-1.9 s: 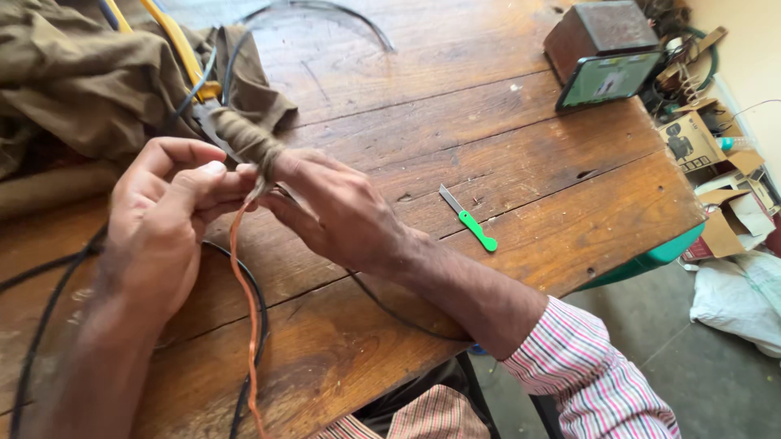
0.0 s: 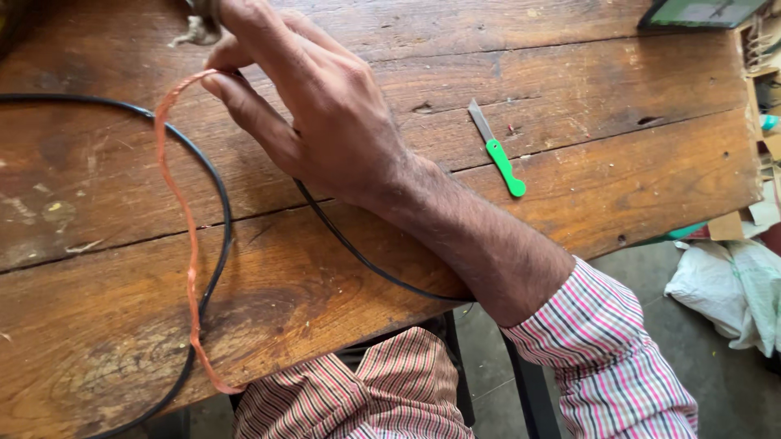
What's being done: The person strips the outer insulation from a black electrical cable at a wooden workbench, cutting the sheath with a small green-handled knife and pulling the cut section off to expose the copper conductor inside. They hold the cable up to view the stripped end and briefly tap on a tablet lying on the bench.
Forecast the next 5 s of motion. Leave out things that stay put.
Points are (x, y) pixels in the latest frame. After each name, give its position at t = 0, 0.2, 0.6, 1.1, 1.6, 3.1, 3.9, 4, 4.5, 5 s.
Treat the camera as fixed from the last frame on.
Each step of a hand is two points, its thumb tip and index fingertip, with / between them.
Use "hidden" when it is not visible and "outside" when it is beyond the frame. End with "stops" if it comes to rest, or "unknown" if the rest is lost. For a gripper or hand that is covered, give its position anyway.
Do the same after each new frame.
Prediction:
black cable with exposed copper strands: (201, 76) (199, 76) (182, 77) (185, 142) (206, 155) (207, 254) (365, 250) (297, 372) (246, 416) (292, 394)
long black insulation sheath: (217, 183) (217, 183) (219, 186) (224, 211) (199, 192) (196, 150) (234, 144) (208, 103) (216, 111) (205, 109)
right hand: (222, 87)/(222, 2) (219, 87)/(221, 0) (225, 72)/outside (199, 156)/(206, 38) (217, 153)/(210, 66) (243, 225)/(231, 203) (249, 346)/(228, 337) (281, 423)/(254, 423) (313, 432)/(320, 427) (322, 393)/(311, 342)

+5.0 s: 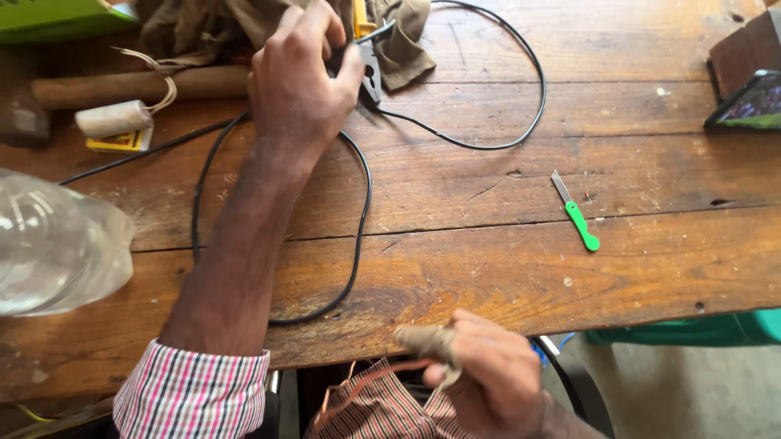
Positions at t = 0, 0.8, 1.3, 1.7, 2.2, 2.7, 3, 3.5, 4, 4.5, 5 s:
black cable with exposed copper strands: (403, 366) (443, 281) (442, 278) (435, 273) (425, 271) (450, 258) (513, 318) (546, 403) (604, 421) outside (469, 381)
long black insulation sheath: (362, 161) (337, 178) (316, 179) hidden hidden hidden hidden hidden hidden hidden hidden
left hand: (352, 54)/(332, 52) (301, 95)/(298, 76) (272, 179)/(263, 151) unknown
right hand: (427, 368)/(419, 330) (465, 274)/(451, 261) (466, 269)/(451, 258) (460, 262)/(454, 254) (460, 257)/(447, 246) (499, 241)/(472, 234) (584, 277)/(545, 281) (676, 396)/(592, 364) (642, 313)/(606, 292) (557, 409)/(562, 364) (537, 415)/(525, 357)

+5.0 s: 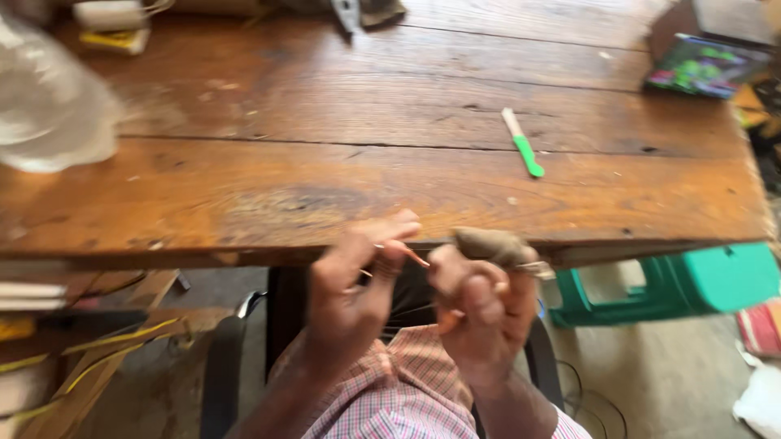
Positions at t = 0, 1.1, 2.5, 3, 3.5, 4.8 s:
black cable with exposed copper strands: (415, 257) (405, 241) (416, 345) (396, 336) (385, 295) (491, 244)
left hand: (402, 242)/(406, 224) (381, 223)/(377, 230) unknown
right hand: (470, 279)/(463, 236) (427, 270)/(453, 195) (540, 332)/(584, 247) (559, 337)/(597, 253) (503, 297)/(536, 227) (444, 188)/(473, 155)

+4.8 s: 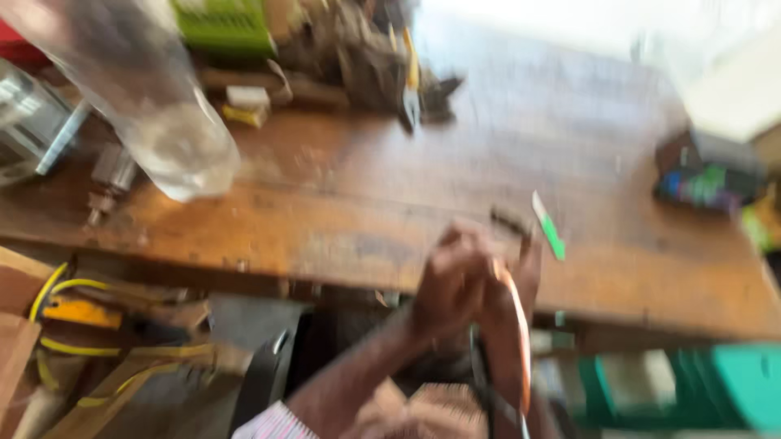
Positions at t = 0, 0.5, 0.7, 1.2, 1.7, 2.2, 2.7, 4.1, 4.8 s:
black cable with exposed copper strands: (517, 311) (534, 291) (558, 307) (449, 274) (454, 255) (451, 252) (461, 244) (402, 138) (423, 163)
left hand: (492, 256)/(497, 255) (506, 319)/(526, 291) outside/(550, 426) (388, 236)/(408, 243) (410, 215)/(432, 222) (443, 168)/(449, 172) (453, 144)/(461, 147) (404, 115)/(394, 110) (403, 167)/(395, 163)
right hand: (478, 257)/(504, 233) (533, 175)/(551, 154) (553, 180)/(571, 163) (561, 301)/(543, 250) (487, 305)/(547, 234) (529, 247)/(495, 281) (529, 249)/(499, 262) (426, 177)/(451, 119) (475, 172)/(481, 129)

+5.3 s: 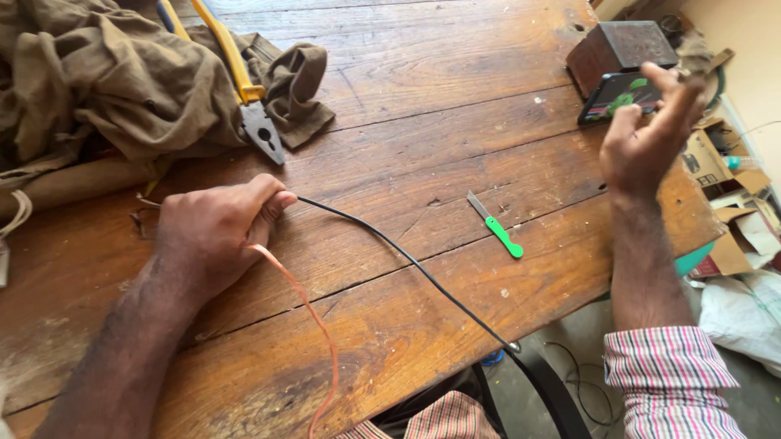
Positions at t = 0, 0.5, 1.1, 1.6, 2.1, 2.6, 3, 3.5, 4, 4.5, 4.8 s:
right hand: (646, 100)/(689, 55) (653, 123)/(723, 80) (643, 123)/(701, 79) (648, 123)/(689, 75) (650, 120)/(682, 70) (643, 114)/(670, 72) (659, 116)/(735, 70) (661, 104)/(730, 55) (665, 116)/(711, 72) (661, 121)/(699, 78) (664, 118)/(699, 75)

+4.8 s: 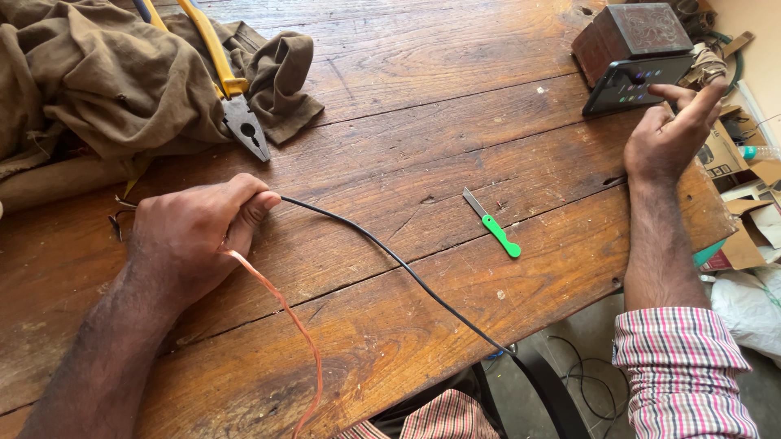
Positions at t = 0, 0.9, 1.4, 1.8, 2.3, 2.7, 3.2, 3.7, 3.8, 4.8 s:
right hand: (675, 108)/(714, 62) (637, 105)/(645, 84) (665, 109)/(693, 72) (666, 106)/(718, 55) (658, 106)/(677, 65) (667, 111)/(685, 78) (667, 112)/(691, 75) (662, 104)/(672, 75) (667, 108)/(685, 73) (663, 115)/(697, 75)

